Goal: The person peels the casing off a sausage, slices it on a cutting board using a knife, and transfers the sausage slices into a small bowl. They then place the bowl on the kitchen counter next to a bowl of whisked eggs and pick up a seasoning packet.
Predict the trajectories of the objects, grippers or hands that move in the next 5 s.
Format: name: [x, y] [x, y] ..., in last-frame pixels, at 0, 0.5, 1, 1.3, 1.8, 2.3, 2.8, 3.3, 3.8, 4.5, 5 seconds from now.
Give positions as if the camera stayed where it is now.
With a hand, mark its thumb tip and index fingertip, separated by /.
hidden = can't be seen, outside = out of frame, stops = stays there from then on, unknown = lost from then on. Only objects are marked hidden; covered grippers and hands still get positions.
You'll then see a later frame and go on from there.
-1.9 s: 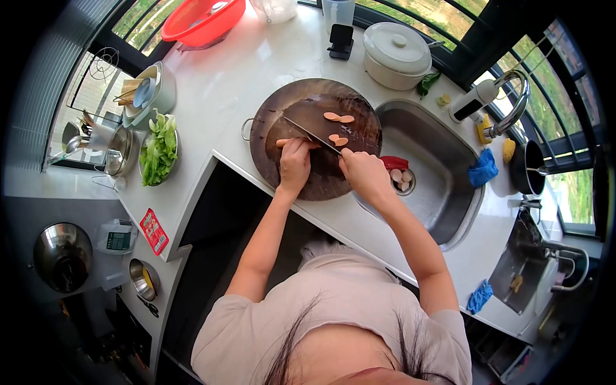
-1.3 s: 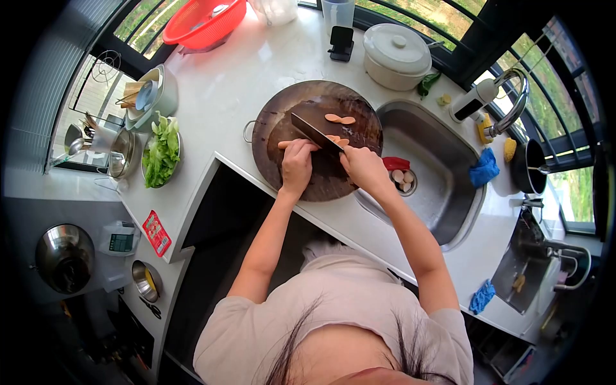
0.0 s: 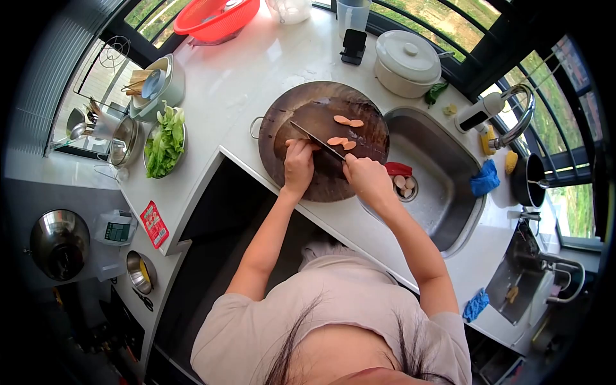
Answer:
cleaver with black handle: [321, 142] [326, 134] [315, 141] [317, 136] [334, 139] [325, 143] [326, 137] [318, 141] [320, 141] [324, 138] [317, 147]
pink sausage and its slices: [302, 144] [308, 145] [307, 146] [310, 144] [321, 147] [320, 147] [321, 147] [317, 146] [316, 146] [338, 138] [338, 138]

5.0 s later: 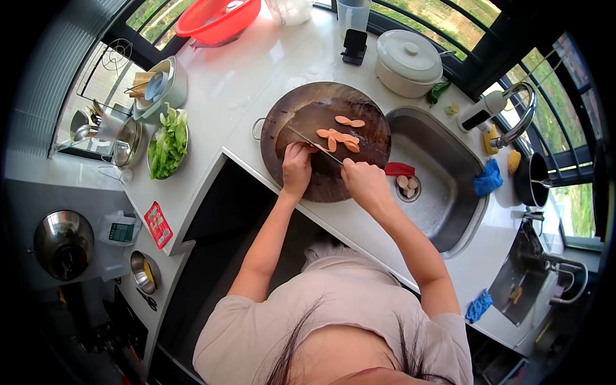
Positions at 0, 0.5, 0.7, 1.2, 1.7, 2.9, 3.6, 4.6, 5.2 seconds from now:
cleaver with black handle: [318, 147] [320, 143] [324, 142] [316, 149] [333, 146] [362, 178] [385, 161] [326, 154] [314, 163]
pink sausage and its slices: [339, 139] [339, 139] [339, 139] [339, 139] [334, 142] [346, 140] [330, 143] [307, 139] [300, 134]
left hand: [308, 152]/[314, 148] [307, 151]/[311, 149] [305, 150]/[310, 149] [304, 152]/[308, 150] [306, 143]/[307, 138] [335, 143]/[332, 139] [359, 141]/[351, 139] [310, 129]/[304, 121] [287, 128]/[294, 120]
right hand: [345, 170]/[352, 173] [342, 165]/[350, 169] [348, 165]/[354, 169] [341, 172]/[348, 174] [356, 171]/[361, 168] [385, 203]/[388, 186] [400, 178]/[393, 188] [333, 172]/[337, 189] [325, 187]/[328, 180]

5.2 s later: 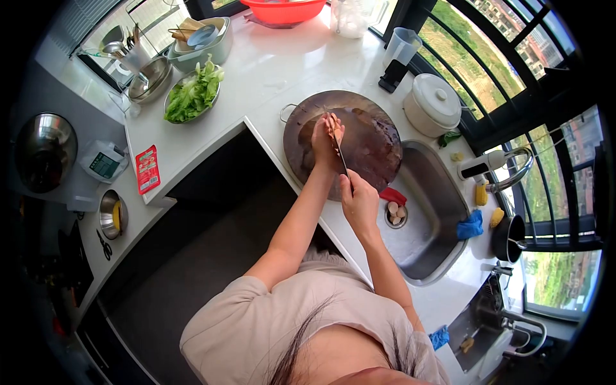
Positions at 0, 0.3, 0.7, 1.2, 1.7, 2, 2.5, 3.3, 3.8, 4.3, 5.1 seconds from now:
cleaver with black handle: [340, 154] [368, 137] [387, 155] [359, 152] [353, 146] [348, 146] [363, 138] [342, 144] [332, 147] [367, 143] [339, 126]
pink sausage and its slices: [332, 127] [329, 138] [309, 140] [309, 130] [329, 134] [332, 138] [324, 141] [343, 130] [337, 132] [308, 146] [220, 103]
left hand: [320, 119]/[327, 115] [316, 128]/[322, 122] [297, 128]/[302, 124] [297, 118]/[301, 116] [325, 125]/[326, 129] [330, 128]/[331, 132] [317, 127]/[324, 125] [328, 125]/[337, 124] [327, 121]/[334, 121] [298, 131]/[305, 130] [214, 88]/[218, 88]
right hand: [344, 177]/[346, 174] [373, 165]/[374, 162] [395, 173]/[389, 183] [367, 169]/[361, 178] [364, 163]/[358, 172] [360, 161]/[356, 173] [372, 165]/[365, 174] [347, 181]/[357, 168] [342, 186]/[351, 172] [371, 170]/[374, 159] [284, 74]/[287, 58]

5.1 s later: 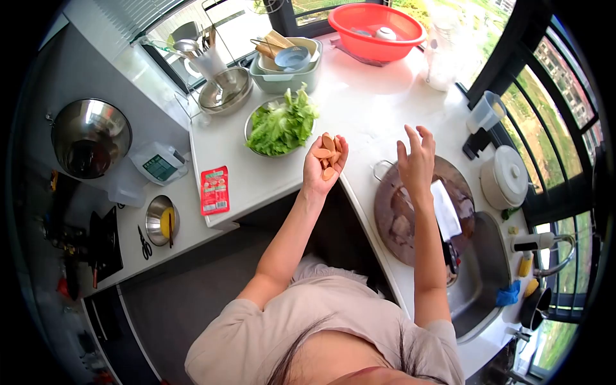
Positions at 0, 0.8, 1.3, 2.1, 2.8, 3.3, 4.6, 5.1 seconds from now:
pink sausage and its slices: [327, 155] [292, 47] [287, 54] [218, 93] [149, 269] [132, 265] [125, 219] [125, 219]
small gray bowl with handle: hidden [359, 32] [362, 40] [242, 106] [146, 267] [124, 263] [123, 218] [123, 218]
black-handled scissors: [144, 244] [144, 244] [144, 244] [144, 244] [144, 244] [144, 244] [144, 244] [151, 231]
left hand: [321, 135]/[327, 138] [289, 31]/[294, 29] [284, 41]/[289, 38] [202, 79]/[210, 75] [115, 270]/[121, 259] [115, 268]/[113, 267] [125, 227]/[121, 230] [156, 236]/[147, 229]
right hand: [401, 143]/[408, 126] [359, 29]/[367, 26] [352, 37]/[364, 30] [248, 90]/[227, 98] [143, 254]/[137, 270] [127, 249]/[124, 265] [174, 219]/[178, 220] [180, 221]/[181, 223]

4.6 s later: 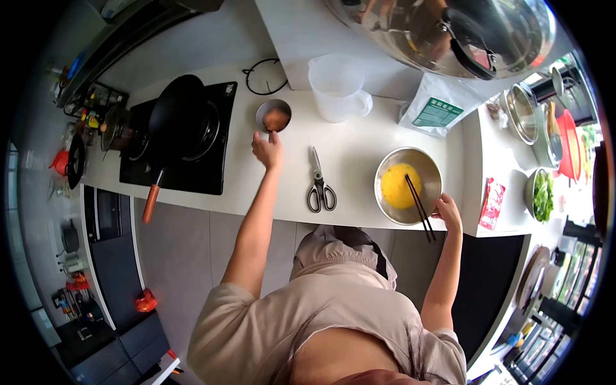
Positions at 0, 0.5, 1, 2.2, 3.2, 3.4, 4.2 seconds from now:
steel bowl of whisked eggs with chopsticks: [408, 186] [410, 189] [415, 192] [322, 154] [324, 164] stops
black-handled scissors: [320, 186] [342, 171] [380, 136] stops
red seasoning packet: [492, 203] [492, 203] [492, 203] [492, 203] [297, 174] [262, 188] [272, 189]
left hand: [270, 133]/[255, 133] [348, 183]/[332, 163] [381, 143]/[370, 128] [280, 172]/[282, 167] [266, 192]/[277, 179] [253, 197]/[250, 190] [261, 192]/[246, 188]
right hand: [434, 199]/[432, 199] [436, 203]/[435, 206] [441, 212]/[438, 216] [431, 165]/[448, 162] [312, 191]/[315, 187] [284, 201]/[290, 184] [296, 221]/[297, 209]

